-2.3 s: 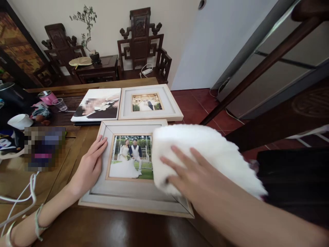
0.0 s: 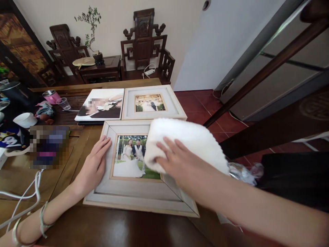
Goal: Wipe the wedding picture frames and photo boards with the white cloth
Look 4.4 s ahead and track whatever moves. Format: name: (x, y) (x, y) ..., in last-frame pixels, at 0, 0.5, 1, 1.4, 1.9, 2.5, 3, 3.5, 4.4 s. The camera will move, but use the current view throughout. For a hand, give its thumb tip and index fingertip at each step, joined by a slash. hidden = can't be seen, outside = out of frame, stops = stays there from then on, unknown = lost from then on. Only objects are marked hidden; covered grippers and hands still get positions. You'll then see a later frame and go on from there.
white fluffy cloth: (184, 146) (173, 145) (167, 154) (162, 177) (158, 137) (149, 148) (150, 170) (144, 131) (133, 126)
left hand: (105, 154)/(114, 142) (106, 154)/(115, 142) (106, 153)/(115, 142) (106, 154)/(116, 142) (107, 153)/(115, 141) (107, 154)/(114, 142) (106, 153)/(114, 142) (106, 154)/(114, 142) (103, 154)/(106, 136)
right hand: (169, 169)/(158, 160) (171, 166)/(147, 158) (167, 191)/(145, 171) (146, 205)/(139, 198) (158, 162)/(137, 151) (152, 169)/(127, 165) (154, 217)/(130, 197) (145, 150)/(126, 147) (125, 144)/(116, 141)

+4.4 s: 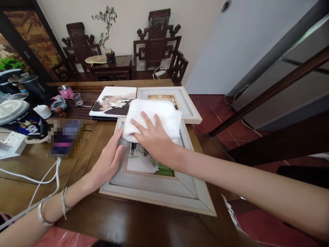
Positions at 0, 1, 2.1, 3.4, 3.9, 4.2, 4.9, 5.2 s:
white fluffy cloth: (152, 122) (172, 178) (214, 135) (165, 122) (210, 146) (205, 147) (198, 149) (197, 143)
left hand: (122, 147)/(124, 130) (126, 147)/(131, 138) (130, 149)/(132, 136) (128, 148)/(129, 136) (129, 147)/(130, 137) (129, 148)/(130, 137) (129, 149)/(134, 139) (134, 151)/(134, 139)
right hand: (143, 139)/(133, 136) (172, 214)/(167, 215) (206, 151)/(191, 154) (167, 134)/(153, 137) (200, 168)/(183, 165) unknown

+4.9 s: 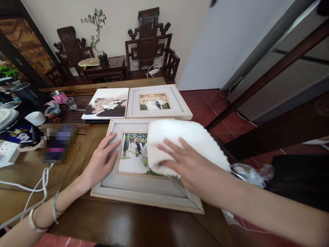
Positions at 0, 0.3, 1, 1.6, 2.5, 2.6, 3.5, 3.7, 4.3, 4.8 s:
white fluffy cloth: (184, 147) (179, 142) (182, 180) (167, 127) (156, 127) (156, 134) (153, 125) (154, 143) (144, 142) (134, 151)
left hand: (118, 151)/(123, 141) (122, 153)/(123, 141) (121, 151)/(124, 139) (119, 151)/(122, 138) (120, 152)/(123, 138) (120, 152)/(123, 138) (117, 151)/(121, 138) (117, 151)/(121, 138) (114, 149)/(118, 134) (109, 147)/(113, 132)
right hand: (182, 172)/(158, 165) (179, 160)/(149, 157) (163, 208)/(157, 207) (170, 148)/(148, 140) (159, 145)/(140, 142) (158, 155)/(139, 149) (154, 144)/(138, 142) (156, 169)/(135, 160) (138, 160)/(127, 159) (129, 181)/(119, 174)

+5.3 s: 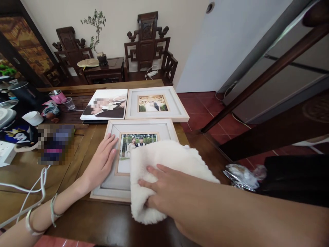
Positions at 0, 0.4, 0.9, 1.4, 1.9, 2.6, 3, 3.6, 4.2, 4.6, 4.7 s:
white fluffy cloth: (167, 177) (142, 174) (200, 160) (208, 157) (194, 140) (136, 124) (185, 125) (186, 144) (187, 164) (172, 133) (170, 130)
right hand: (175, 213)/(162, 215) (143, 210)/(135, 206) (193, 186)/(183, 192) (186, 188)/(182, 191) (192, 153)/(184, 162) (136, 138)/(123, 139) (184, 138)/(174, 148) unknown

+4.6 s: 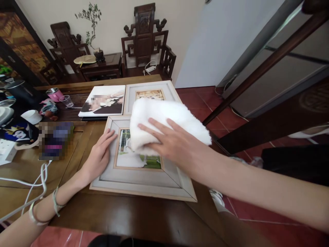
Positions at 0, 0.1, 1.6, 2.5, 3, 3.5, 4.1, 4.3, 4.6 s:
white fluffy cloth: (167, 126) (166, 123) (167, 186) (162, 163) (153, 132) (154, 166) (141, 121) (141, 135) (141, 174)
right hand: (161, 149)/(141, 146) (163, 143)/(145, 141) (162, 234)/(139, 207) (166, 194)/(137, 181) (153, 152)/(133, 148) (158, 201)/(131, 188) (137, 140)/(125, 137) (139, 156)/(124, 151) (143, 203)/(121, 197)

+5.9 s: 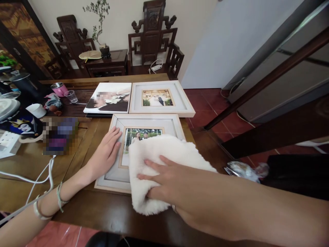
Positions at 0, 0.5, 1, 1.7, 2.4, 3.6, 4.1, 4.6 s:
white fluffy cloth: (166, 170) (157, 171) (165, 173) (225, 162) (139, 120) hidden (195, 123) (181, 137)
left hand: (120, 143)/(124, 132) (118, 144)/(124, 134) (119, 144)/(123, 134) (118, 146)/(125, 134) (120, 145)/(129, 134) (114, 145)/(125, 133) (113, 146)/(126, 134) (118, 145)/(125, 133)
right hand: (170, 198)/(147, 201) (162, 216)/(139, 200) (168, 228)/(146, 203) (204, 191)/(193, 193) (141, 132)/(124, 128) unknown

